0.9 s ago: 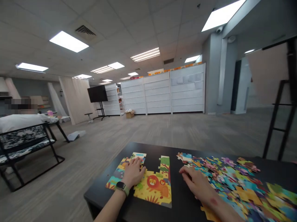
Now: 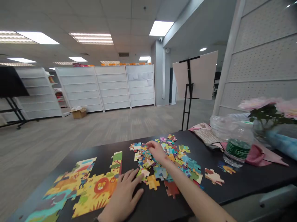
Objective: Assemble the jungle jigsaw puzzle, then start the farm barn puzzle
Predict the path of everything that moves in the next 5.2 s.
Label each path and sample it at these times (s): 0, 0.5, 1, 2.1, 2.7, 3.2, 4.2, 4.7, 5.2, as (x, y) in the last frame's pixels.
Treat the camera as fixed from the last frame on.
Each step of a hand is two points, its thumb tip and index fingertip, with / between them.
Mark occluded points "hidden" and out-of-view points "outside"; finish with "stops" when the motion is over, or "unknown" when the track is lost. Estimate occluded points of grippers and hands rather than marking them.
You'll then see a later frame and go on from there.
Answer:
light blue elephant puzzle piece: hidden hidden hidden hidden (122, 160) (106, 164) (105, 167) stops
left hand: (141, 189)/(145, 173) (135, 188)/(139, 168) (105, 194)/(110, 181) (141, 181)/(145, 175) (120, 175)/(119, 162) (115, 203)/(114, 182) (132, 180)/(134, 177) (168, 180)/(169, 165) (164, 166)/(164, 164)
right hand: (149, 151)/(144, 148) (166, 160)/(157, 153) (151, 148)/(154, 147) (164, 153)/(166, 154) (121, 158)/(125, 153) (106, 160)/(108, 159) unknown

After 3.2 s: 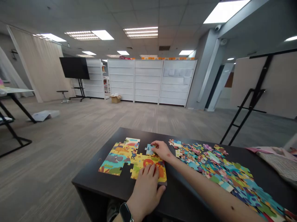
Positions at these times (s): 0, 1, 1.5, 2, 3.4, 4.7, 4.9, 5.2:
cream and green puzzle piece: hidden hidden hidden (230, 179) (144, 141) (144, 142) stops
left hand: (165, 187)/(160, 169) (181, 175)/(181, 173) (228, 196)/(228, 180) (221, 178)/(219, 176) (132, 157)/(131, 152) (134, 157)/(133, 151) (137, 155)/(137, 147) (142, 148)/(143, 138)

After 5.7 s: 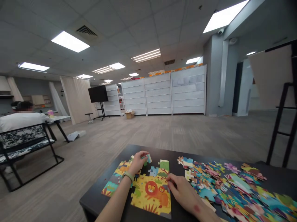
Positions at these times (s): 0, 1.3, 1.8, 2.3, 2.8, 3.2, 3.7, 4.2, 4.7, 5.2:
cream and green puzzle piece: (148, 159) (158, 164) stops
blue puzzle piece with yellow edge: hidden hidden hidden hidden hidden hidden hidden outside (190, 175) (146, 166)
left hand: (149, 157)/(149, 153) (155, 162)/(158, 162) (152, 170)/(153, 159) outside/(223, 221) outside outside outside outside/(248, 217) (185, 176)/(186, 165) (143, 162)/(143, 161)
right hand: (170, 181)/(167, 185) (171, 182)/(168, 186) (170, 186)/(165, 184) (186, 172)/(180, 163) (178, 211)/(169, 198) outside outside outside (197, 176)/(194, 167) (189, 176)/(186, 172)

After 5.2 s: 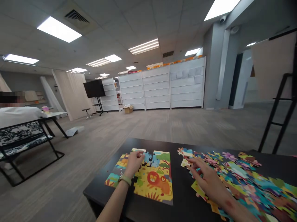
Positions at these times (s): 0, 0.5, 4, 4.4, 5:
blue puzzle piece with yellow edge: (147, 158) (149, 161) (152, 168) stops
right hand: (191, 166)/(187, 162) (191, 167)/(186, 163) outside outside/(296, 207) (260, 185)/(273, 197)

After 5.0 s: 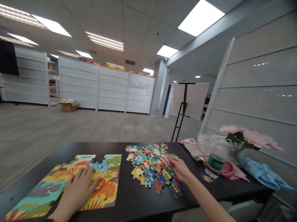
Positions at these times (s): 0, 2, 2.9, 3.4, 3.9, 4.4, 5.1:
red and white striped puzzle piece: (164, 161) (156, 167) stops
right hand: (165, 157)/(168, 161) (163, 147)/(161, 147) (167, 161)/(168, 160) (172, 163)/(173, 160) (164, 176)/(161, 165) (180, 161)/(177, 160) (175, 166)/(175, 162)

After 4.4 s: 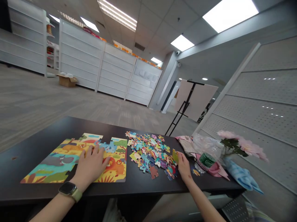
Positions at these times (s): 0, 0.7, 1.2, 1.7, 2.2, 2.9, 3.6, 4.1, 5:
pale green and blue puzzle piece: hidden hidden hidden hidden (144, 151) (115, 153) hidden hidden hidden
left hand: (107, 157)/(103, 150) (107, 157)/(103, 151) (118, 157)/(116, 153) (151, 162)/(148, 156) (147, 147)/(145, 142) (118, 153)/(119, 150) (116, 125)/(114, 126) (115, 125)/(112, 127) (137, 150)/(141, 146)
right hand: (177, 153)/(173, 153) (171, 157)/(171, 154) (164, 161)/(166, 162) (168, 160)/(167, 162) (169, 159)/(168, 161) (168, 158)/(168, 160) (166, 161)/(164, 157) (170, 163)/(166, 159) (153, 161)/(149, 153)

